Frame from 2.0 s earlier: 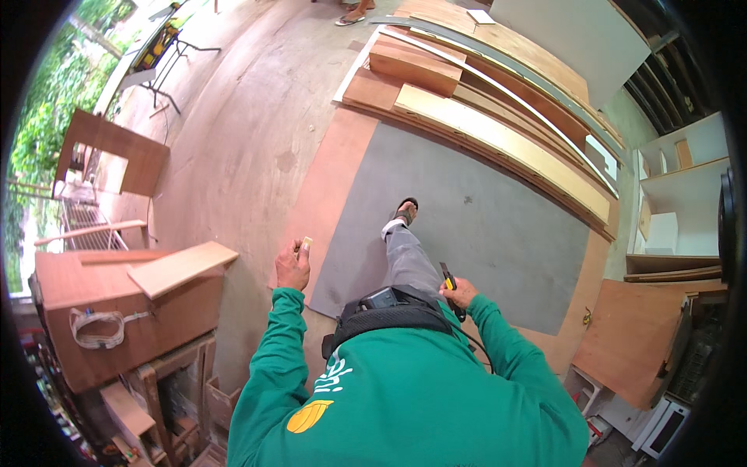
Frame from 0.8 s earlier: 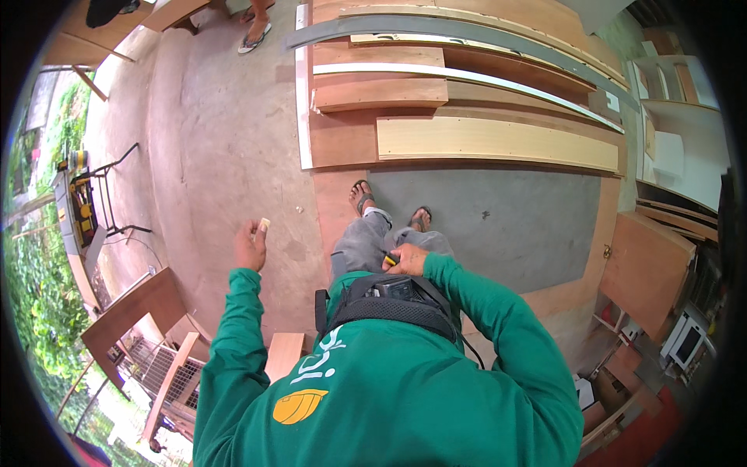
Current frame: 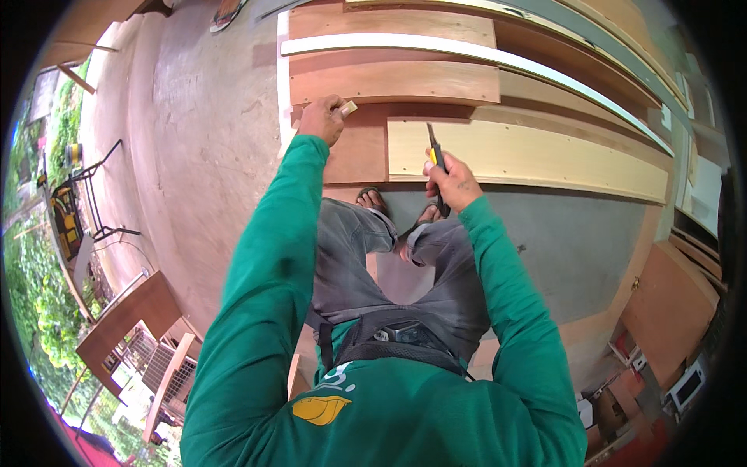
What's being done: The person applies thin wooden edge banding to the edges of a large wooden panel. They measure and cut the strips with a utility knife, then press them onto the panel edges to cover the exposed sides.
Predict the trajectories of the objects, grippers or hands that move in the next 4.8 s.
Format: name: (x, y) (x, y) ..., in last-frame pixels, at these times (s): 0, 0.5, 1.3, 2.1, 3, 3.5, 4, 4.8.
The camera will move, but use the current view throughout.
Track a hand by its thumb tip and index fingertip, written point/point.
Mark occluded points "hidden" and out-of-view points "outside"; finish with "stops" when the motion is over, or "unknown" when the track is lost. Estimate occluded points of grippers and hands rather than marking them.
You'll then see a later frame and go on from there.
black and yellow utility knife: (438, 161) (394, 115) (381, 115) (342, 92) (340, 96) stops
curved wooden edge banding strip: (347, 109) (338, 96) (325, 91) stops
left hand: (343, 110)/(341, 107) (337, 98)/(333, 97) (326, 92)/(317, 91) (325, 95)/(318, 99) stops
right hand: (426, 166)/(424, 158) (390, 124)/(394, 119) (384, 126)/(380, 107) (350, 100)/(344, 87) (348, 103)/(343, 90) (352, 107)/(346, 96) (352, 113)/(347, 98) (359, 109)/(353, 98)

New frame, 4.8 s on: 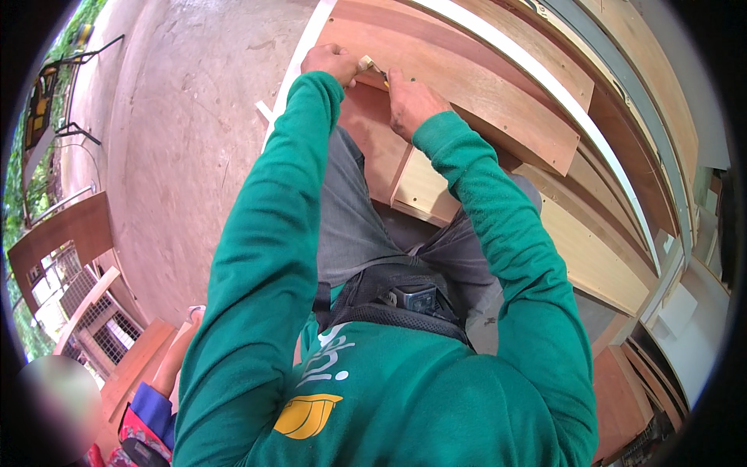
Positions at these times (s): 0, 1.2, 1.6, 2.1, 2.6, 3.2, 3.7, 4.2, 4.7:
black and yellow utility knife: (384, 77) (395, 83) (388, 75) (384, 74) (379, 74) (385, 79) (389, 81) (413, 81) (386, 81)
curved wooden edge banding strip: (364, 63) (368, 62) (367, 63) (366, 66) (365, 65) (364, 63) (340, 48) (314, 56) (326, 77)
left hand: (361, 63)/(349, 67) (355, 55)/(349, 55) (356, 61)/(353, 64) (352, 58)/(351, 63) (354, 59)/(346, 65) (349, 64)/(340, 65) (345, 50)/(327, 57) (318, 64)/(311, 41) (329, 80)/(331, 70)
right hand: (402, 102)/(400, 85) (403, 96)/(407, 84) (390, 89)/(403, 81) (387, 88)/(399, 79) (391, 98)/(398, 82) (395, 102)/(399, 92) (402, 102)/(408, 86) (400, 85)/(413, 77) (359, 95)/(351, 68)

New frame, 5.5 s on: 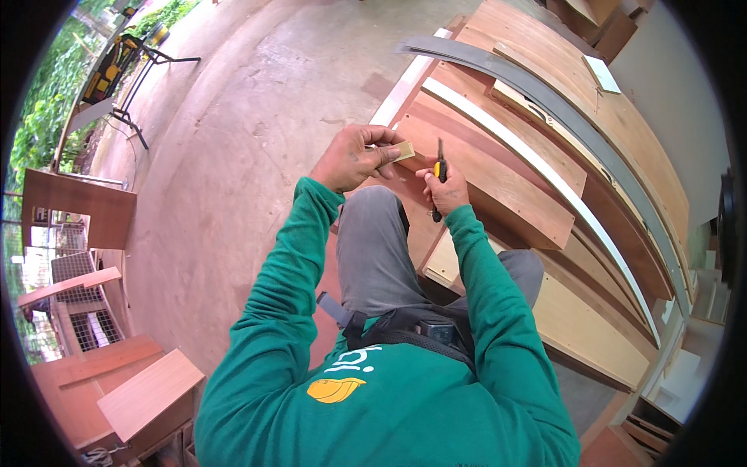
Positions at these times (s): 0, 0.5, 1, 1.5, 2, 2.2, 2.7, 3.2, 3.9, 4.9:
black and yellow utility knife: (440, 174) (450, 172) (449, 190) (467, 188) (646, 252) hidden hidden hidden hidden hidden
curved wooden edge banding strip: (403, 151) (414, 155) (414, 153) (433, 165) (549, 211) (716, 289) hidden hidden hidden hidden
long wooden edge banding strip: hidden hidden hidden (432, 176) (623, 215) hidden hidden hidden hidden hidden
left hand: (404, 149)/(404, 146) (416, 154)/(417, 151) (415, 153)/(414, 149) (438, 164)/(438, 161) (629, 239)/(608, 207) unknown
right hand: (427, 176)/(428, 159) (429, 171)/(429, 155) (427, 186)/(429, 172) (450, 178)/(447, 175) (640, 220)/(626, 218) unknown

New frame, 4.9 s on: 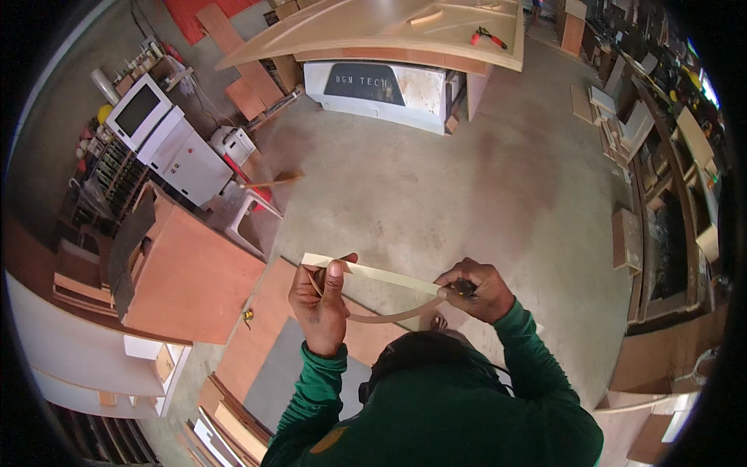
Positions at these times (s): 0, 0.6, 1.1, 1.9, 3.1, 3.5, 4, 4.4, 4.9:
black and yellow utility knife: (463, 287) (517, 116) (541, 104) (491, 43) (467, 48) (477, 53) (490, 54) stops
curved wooden edge banding strip: (379, 319) (308, 47) outside (430, 11) stops
long wooden edge banding strip: (391, 278) (500, 99) (534, 92) (469, 45) (442, 43) (445, 48) (438, 43) (429, 42) (437, 44)
left hand: (334, 262)/(334, 263) (217, 70)/(239, 64) outside (398, 22)/(402, 19) (388, 37)/(388, 38) (390, 40)/(389, 41) (390, 37)/(390, 39) (390, 36)/(397, 36) (400, 44)/(407, 38)
right hand: (444, 295)/(440, 283) (503, 113)/(505, 110) (529, 98)/(536, 98) (494, 44)/(490, 36) (470, 50)/(470, 43) (480, 58)/(480, 49) (488, 55)/(487, 50) stops

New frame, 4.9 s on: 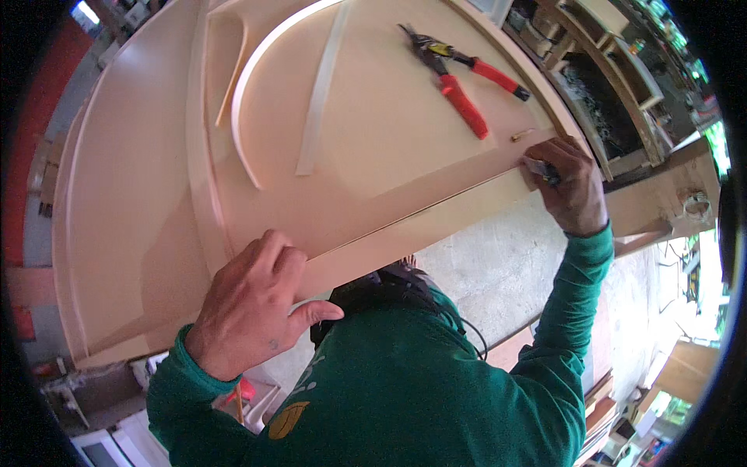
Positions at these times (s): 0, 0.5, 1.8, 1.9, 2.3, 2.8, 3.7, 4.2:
black and yellow utility knife: (546, 173) (524, 195) (581, 168) (593, 163) (576, 180) (611, 172) (526, 249) (516, 181)
long wooden edge banding strip: (409, 217) (470, 194) (460, 200) (433, 210) (391, 240) (408, 274) (472, 203) (459, 166)
left hand: (335, 314)/(308, 257) (397, 271)/(351, 202) (485, 241)/(470, 196) (504, 238)/(483, 185) (516, 229)/(495, 211) (503, 278)/(487, 218) (462, 256)/(454, 207) (442, 220)/(435, 173)
right hand: (534, 171)/(532, 158) (530, 192)/(530, 174) (578, 166)/(570, 160) (587, 160)/(581, 151) (568, 173)/(548, 153) (607, 164)/(588, 148) (521, 229)/(505, 190) (525, 171)/(507, 145)

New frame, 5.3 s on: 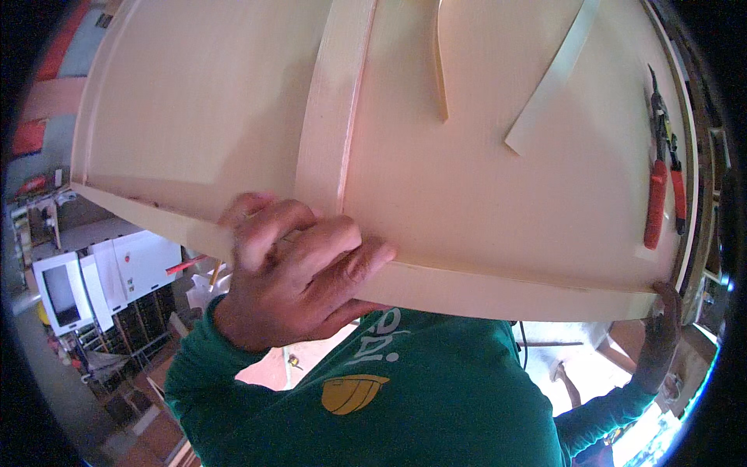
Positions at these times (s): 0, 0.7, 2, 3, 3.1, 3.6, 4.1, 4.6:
black and yellow utility knife: hidden hidden (639, 342) (657, 339) (661, 342) (693, 338) (680, 350) (669, 332)
long wooden edge banding strip: (514, 279) (528, 310) (610, 315) (623, 316) (623, 316) (575, 271) (552, 289) (597, 310)
left hand: (384, 308)/(369, 256) (370, 332)/(427, 244) (553, 359)/(596, 294) (566, 320)/(561, 301) (554, 319)/(550, 301) (512, 308)/(507, 290) (479, 314)/(475, 292) (540, 311)/(519, 283)
right hand: (654, 308)/(657, 285) (660, 321)/(667, 296) (642, 334)/(653, 312) (653, 332)/(665, 316) (655, 332)/(667, 317) (689, 318)/(695, 307) (678, 317)/(682, 308) (662, 321)/(666, 299)

